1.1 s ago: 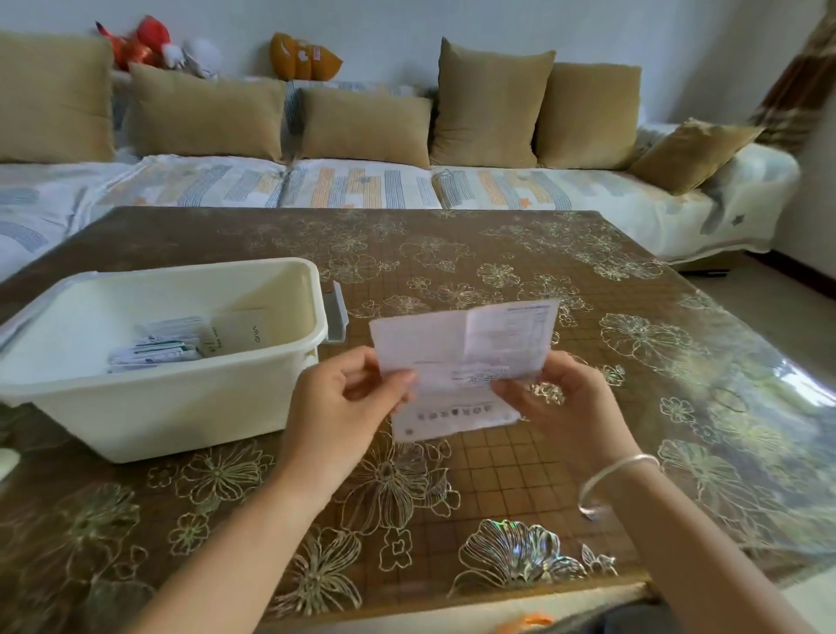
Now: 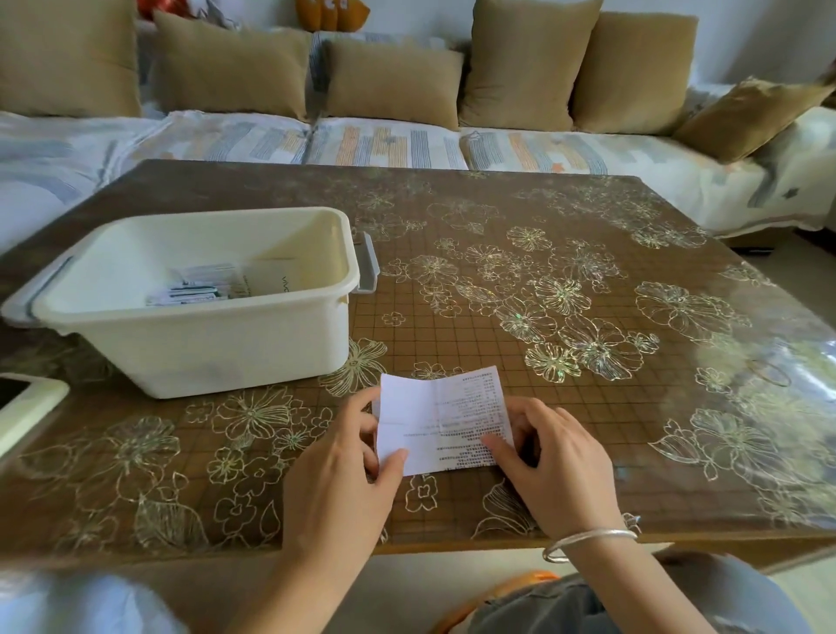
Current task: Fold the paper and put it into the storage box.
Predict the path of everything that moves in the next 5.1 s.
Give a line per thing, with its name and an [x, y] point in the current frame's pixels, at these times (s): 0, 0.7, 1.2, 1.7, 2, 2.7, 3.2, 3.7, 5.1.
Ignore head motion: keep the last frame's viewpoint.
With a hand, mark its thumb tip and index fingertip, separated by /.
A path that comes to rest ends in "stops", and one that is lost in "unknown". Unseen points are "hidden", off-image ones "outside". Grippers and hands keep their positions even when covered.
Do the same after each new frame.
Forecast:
white printed paper sheet: [441, 421] [440, 420] [440, 451] [441, 446] [445, 444] [430, 439] [396, 446] [399, 440] hidden
left hand: [408, 456]/[383, 390] [436, 449]/[439, 437] [417, 450]/[416, 450] [413, 456]/[401, 404] [415, 453]/[423, 440] [442, 456]/[435, 430] [384, 450]/[389, 428] [373, 453]/[365, 465] [185, 274]/[219, 270]
right hand: [481, 439]/[494, 412] [476, 455]/[473, 445] [479, 438]/[477, 429] [466, 444]/[471, 405] [437, 451]/[465, 396] [466, 400]/[446, 428] [431, 475]/[406, 457] [399, 472]/[408, 455] [263, 232]/[264, 237]

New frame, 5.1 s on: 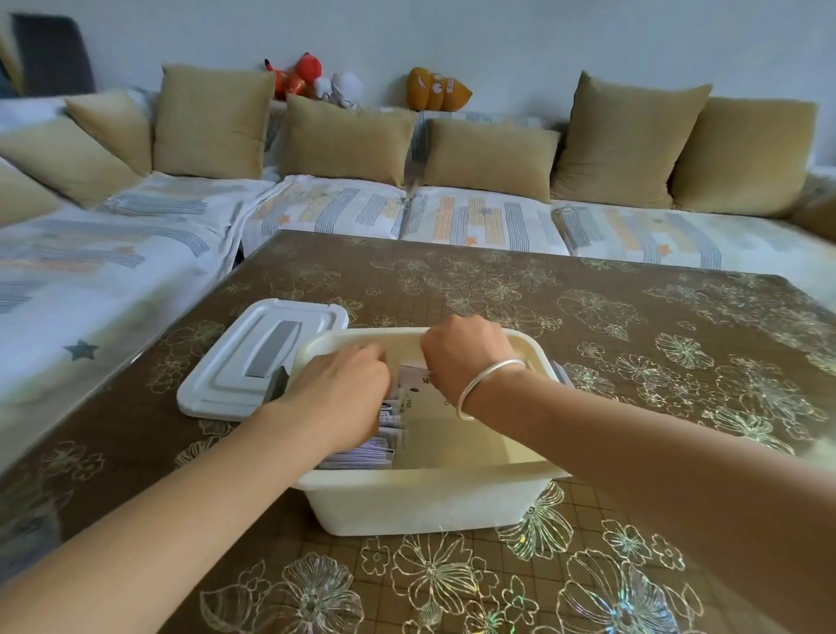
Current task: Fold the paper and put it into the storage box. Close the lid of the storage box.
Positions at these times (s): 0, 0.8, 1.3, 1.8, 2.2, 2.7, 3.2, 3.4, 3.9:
cream plastic storage box: [428, 444] [428, 444] [428, 444] [429, 433] [489, 427] [536, 486] stops
white lid with grey handle: [265, 356] [265, 356] [272, 350] [268, 350] [303, 307] [555, 368] [533, 388] [529, 391] [524, 388]
left hand: [366, 390]/[390, 383] [328, 320]/[368, 329] [266, 409]/[228, 370] [264, 396]/[270, 395] [247, 317]/[252, 309] [416, 384]/[460, 368] [430, 418]/[435, 407] [419, 404]/[410, 405] [419, 383]/[378, 335]
right hand: [445, 351]/[441, 353] [405, 378]/[394, 390] [389, 400]/[380, 395] [432, 511]/[437, 471] [496, 469]/[506, 437] [823, 375]/[734, 424] [648, 401]/[645, 363] [641, 420]/[647, 381] [642, 391]/[639, 384]

